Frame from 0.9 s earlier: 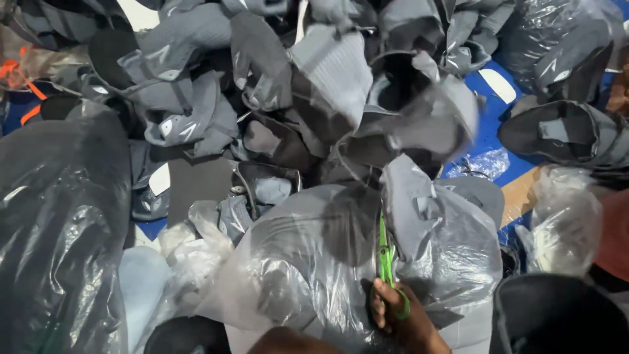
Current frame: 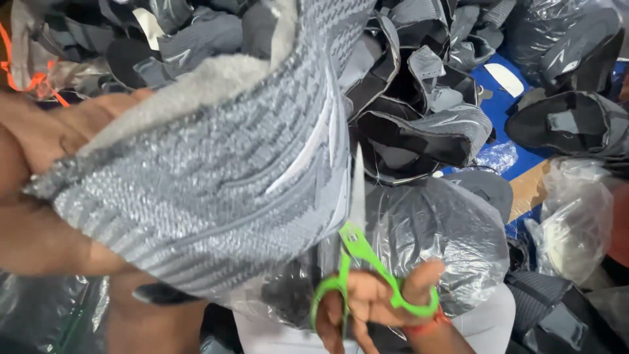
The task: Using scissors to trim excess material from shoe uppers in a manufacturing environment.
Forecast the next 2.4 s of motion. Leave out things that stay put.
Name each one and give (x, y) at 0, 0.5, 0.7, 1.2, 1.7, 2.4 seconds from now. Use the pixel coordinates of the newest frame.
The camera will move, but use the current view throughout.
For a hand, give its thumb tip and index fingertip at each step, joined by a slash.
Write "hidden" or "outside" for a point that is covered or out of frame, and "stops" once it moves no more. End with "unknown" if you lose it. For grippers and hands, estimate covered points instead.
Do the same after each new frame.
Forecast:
green-handled scissors: (356, 246) (386, 217) (450, 208) (515, 223) (466, 219) (437, 259)
grey knit shoe upper: (216, 157) (166, 162) (304, 231) (415, 217) (390, 220) (366, 256)
left hand: (162, 93)/(212, 119) (145, 85)/(189, 110) (230, 123)/(250, 145) (310, 173)/(331, 198) (340, 254)/(355, 225) (341, 245)/(346, 229)
right hand: (440, 266)/(337, 316) (400, 258)/(369, 258) (452, 262)/(411, 222) (441, 250)/(435, 224) (414, 250)/(432, 257) (417, 287)/(435, 285)

